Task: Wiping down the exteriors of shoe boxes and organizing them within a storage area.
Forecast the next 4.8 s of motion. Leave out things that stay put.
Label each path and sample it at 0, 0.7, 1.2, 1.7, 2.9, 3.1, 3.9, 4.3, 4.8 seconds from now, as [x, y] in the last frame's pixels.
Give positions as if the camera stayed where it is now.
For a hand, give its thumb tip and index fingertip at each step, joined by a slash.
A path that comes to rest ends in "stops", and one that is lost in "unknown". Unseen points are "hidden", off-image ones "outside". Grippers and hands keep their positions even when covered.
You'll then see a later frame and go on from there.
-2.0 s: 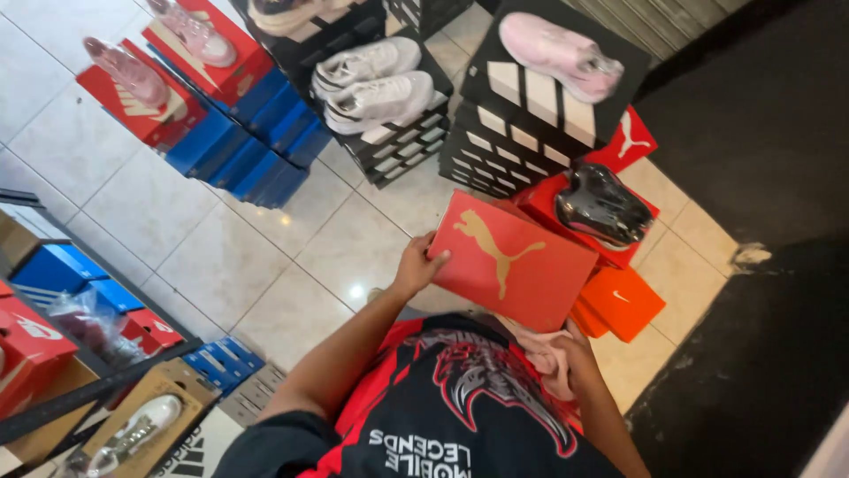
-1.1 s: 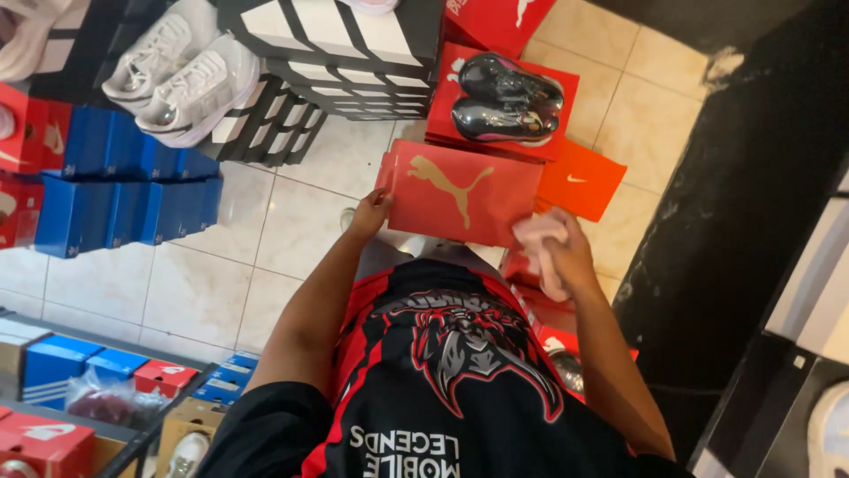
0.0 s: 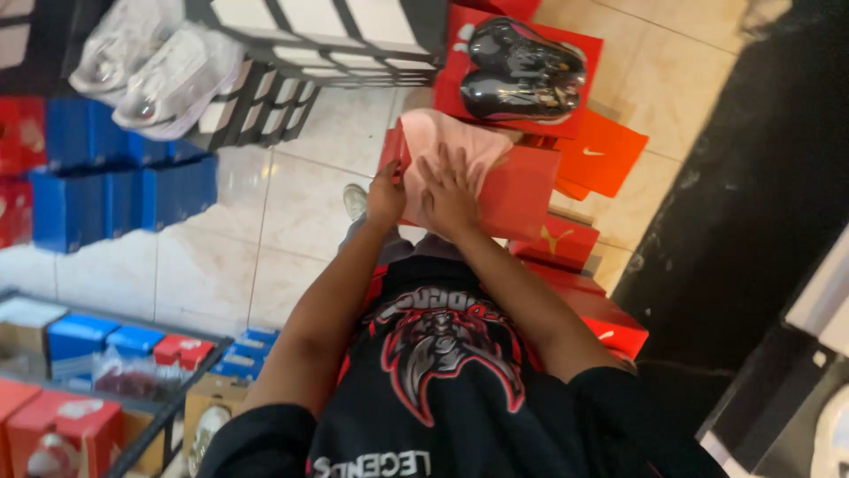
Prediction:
pink cloth: [451, 157] [487, 169] [435, 145] [409, 142] [445, 151] [426, 139] [482, 162] [452, 167] [456, 170]
left hand: [402, 179]/[398, 162] [413, 188]/[406, 164] [407, 182]/[400, 163] [401, 188]/[399, 175] [404, 187]/[385, 154] [404, 191]/[383, 162] [400, 178]/[391, 166] [359, 149]/[385, 152] [360, 148]/[384, 150]
right hand: [424, 194]/[418, 161] [465, 205]/[463, 170] [427, 147]/[436, 120] [375, 142]/[384, 118] [427, 152]/[432, 128] [409, 154]/[408, 119] [439, 197]/[450, 174] [422, 220]/[423, 180] [423, 218]/[426, 179]

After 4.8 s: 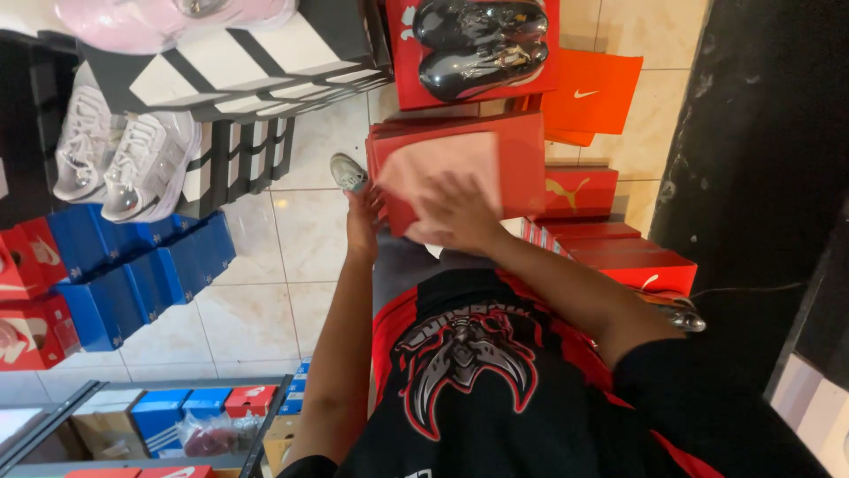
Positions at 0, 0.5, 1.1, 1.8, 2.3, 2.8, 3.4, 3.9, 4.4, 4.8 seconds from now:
red Puma shoe box: [459, 177] [462, 191] [474, 178] [485, 187] [476, 198] [465, 197] [482, 199] [480, 195] [499, 194] [476, 192]
pink cloth: [442, 175] [473, 178] [532, 179] [575, 187] [555, 187] [530, 186] [559, 152] [563, 156] [533, 256] [424, 235]
left hand: [341, 187]/[368, 178] [391, 180]/[380, 173] [415, 173]/[386, 157] [391, 167]/[384, 158] [388, 139]/[384, 134] [420, 150]/[423, 134] [430, 150]/[419, 144] [430, 142]/[418, 141] [473, 155]/[454, 141] [474, 155]/[462, 143]
right hand: [425, 232]/[415, 195] [446, 231]/[443, 193] [507, 187]/[560, 153] [589, 172]/[585, 173] [580, 166]/[574, 176] [478, 195]/[520, 174] [560, 170]/[545, 172] [556, 173]/[545, 162] [518, 266]/[515, 263] [410, 226]/[411, 222]

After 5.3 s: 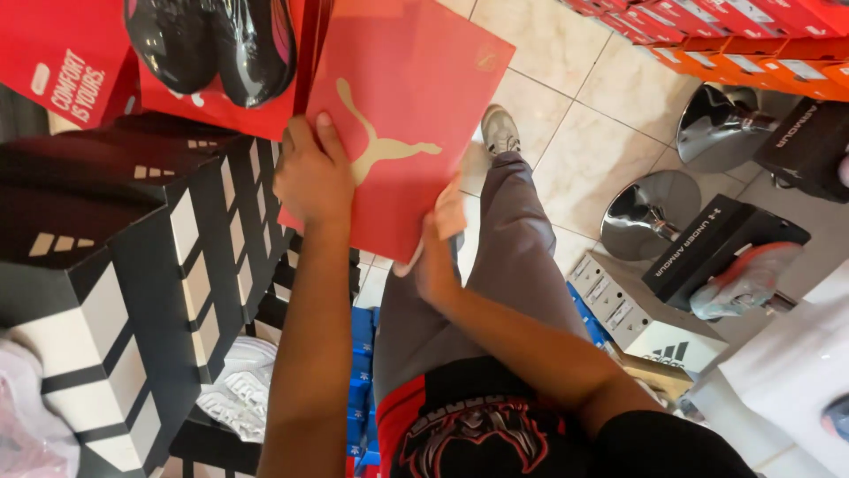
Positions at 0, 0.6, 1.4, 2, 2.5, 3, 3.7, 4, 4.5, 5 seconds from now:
red Puma shoe box: [391, 129] [411, 131] [392, 138] [343, 85] [316, 106] [329, 110] [353, 117] [375, 124] [342, 144] [305, 161]
pink cloth: [447, 215] [458, 224] [464, 279] [261, 315] [231, 204] [164, 198] outside outside [256, 165] [316, 198]
left hand: [325, 121]/[309, 131] [336, 116]/[318, 123] [339, 141]/[307, 134] [265, 324]/[277, 312] [238, 201]/[203, 187] [172, 207]/[158, 172] outside outside [305, 125]/[261, 108] [357, 250]/[321, 234]
right hand: [440, 210]/[412, 199] [460, 196]/[434, 186] [507, 260]/[485, 260] [441, 177]/[407, 119] [345, 131]/[285, 53] [358, 142]/[306, 61] [377, 154]/[329, 85] [406, 138]/[354, 87] [359, 156]/[332, 79] [383, 213]/[341, 204]

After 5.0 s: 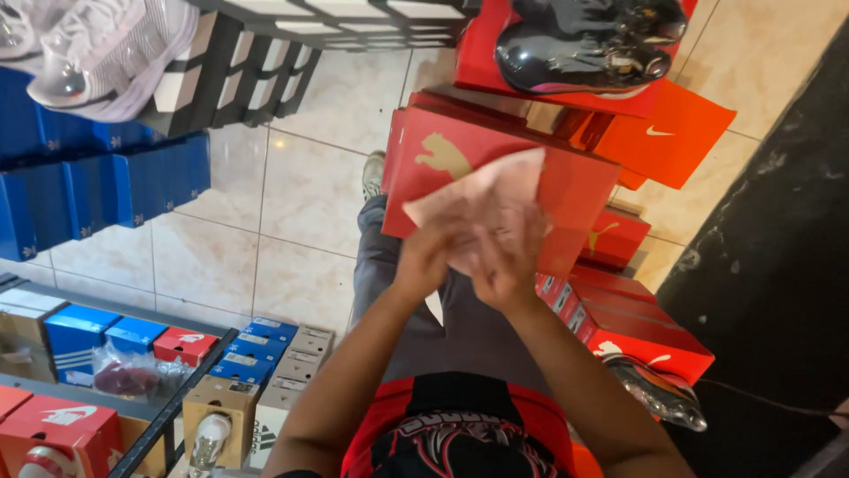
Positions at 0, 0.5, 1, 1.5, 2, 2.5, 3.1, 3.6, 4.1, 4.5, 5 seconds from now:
red Puma shoe box: [501, 190] [500, 197] [483, 193] [481, 197] [480, 197] [488, 211] [528, 174] [528, 154] [518, 157] [509, 145] [511, 142]
pink cloth: [480, 202] [466, 189] [467, 203] [477, 195] [456, 198] [576, 276] [612, 266] [529, 134] [539, 102] [570, 80] [539, 68]
left hand: [445, 236]/[469, 218] [396, 203]/[393, 191] [387, 205]/[381, 182] [384, 203]/[379, 180] [377, 209]/[375, 183] [395, 219]/[385, 198] [414, 147]/[416, 105] [399, 103]/[427, 77] [386, 93]/[413, 85] [377, 88]/[400, 92] [376, 87]/[402, 120]
right hand: [472, 246]/[479, 220] [431, 209]/[421, 175] [427, 231]/[426, 191] [430, 220]/[422, 187] [414, 224]/[412, 186] [604, 234]/[586, 226] [656, 249]/[652, 233] [537, 136]/[549, 88] [528, 118]/[522, 99] [497, 100]/[525, 63] [484, 89]/[504, 49]

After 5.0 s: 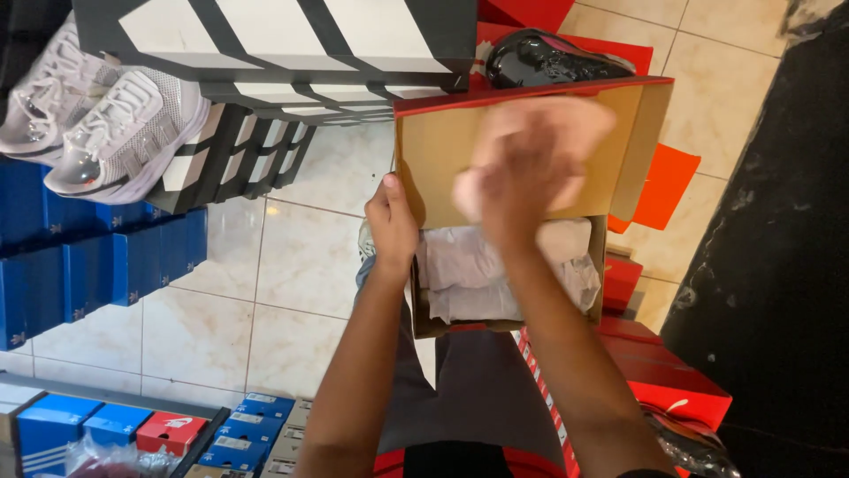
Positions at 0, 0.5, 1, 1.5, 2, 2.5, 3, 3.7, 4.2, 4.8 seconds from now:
red Puma shoe box: [515, 215] [517, 218] [517, 213] [516, 211] [512, 211] [515, 214] [514, 217] [511, 211] [516, 213] [518, 286]
pink cloth: [533, 149] [531, 150] [497, 158] [530, 147] [550, 140] [537, 144] [527, 150] [447, 163] [440, 169] [621, 426]
left hand: [387, 177]/[410, 202] [382, 177]/[412, 200] [383, 180]/[411, 183] [384, 179]/[409, 181] [381, 178]/[409, 196] [383, 181]/[409, 198] [387, 182]/[410, 201] [373, 184]/[403, 200] [374, 193]/[406, 199] [421, 285]/[415, 271]
right hand: [484, 169]/[500, 135] [471, 179]/[507, 128] [455, 179]/[463, 137] [473, 159]/[492, 115] [482, 150]/[506, 105] [479, 153]/[494, 116] [474, 161]/[479, 132] [412, 193]/[410, 156] [411, 193]/[404, 171] [653, 421]/[642, 431]

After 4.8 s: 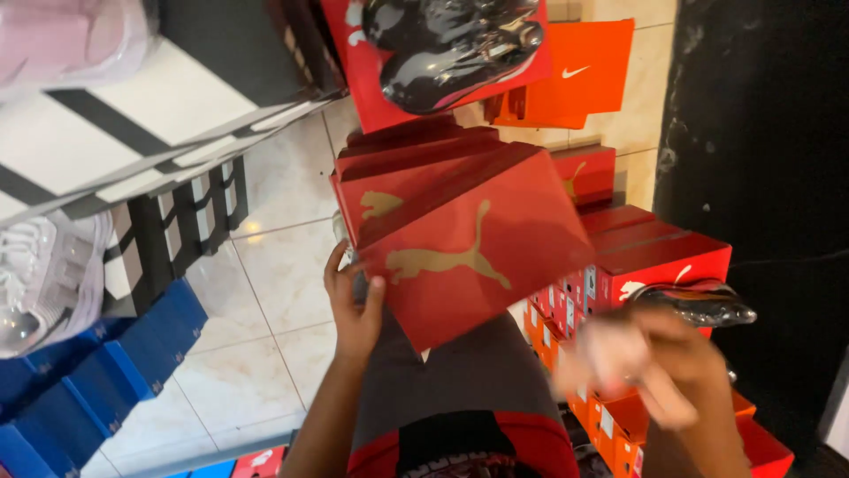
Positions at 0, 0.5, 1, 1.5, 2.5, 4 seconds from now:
red Puma shoe box: [471, 250] [534, 242] [750, 184] [617, 170] [659, 149] [659, 149]
pink cloth: [613, 365] [606, 282] [770, 245] [648, 197] [649, 120] [623, 294]
orange Nike shoe box: [578, 70] [578, 70] [578, 70] [578, 70] [578, 70] [552, 214]
left hand: [381, 282]/[373, 268] [410, 276]/[365, 259] [632, 183]/[592, 169] [548, 195]/[514, 190] [518, 164]/[486, 164] [479, 270]/[447, 248]
right hand: [642, 352]/[638, 362] [580, 246]/[580, 222] [749, 224]/[744, 199] [630, 187]/[620, 180] [655, 89]/[655, 83] [632, 254]/[632, 234]

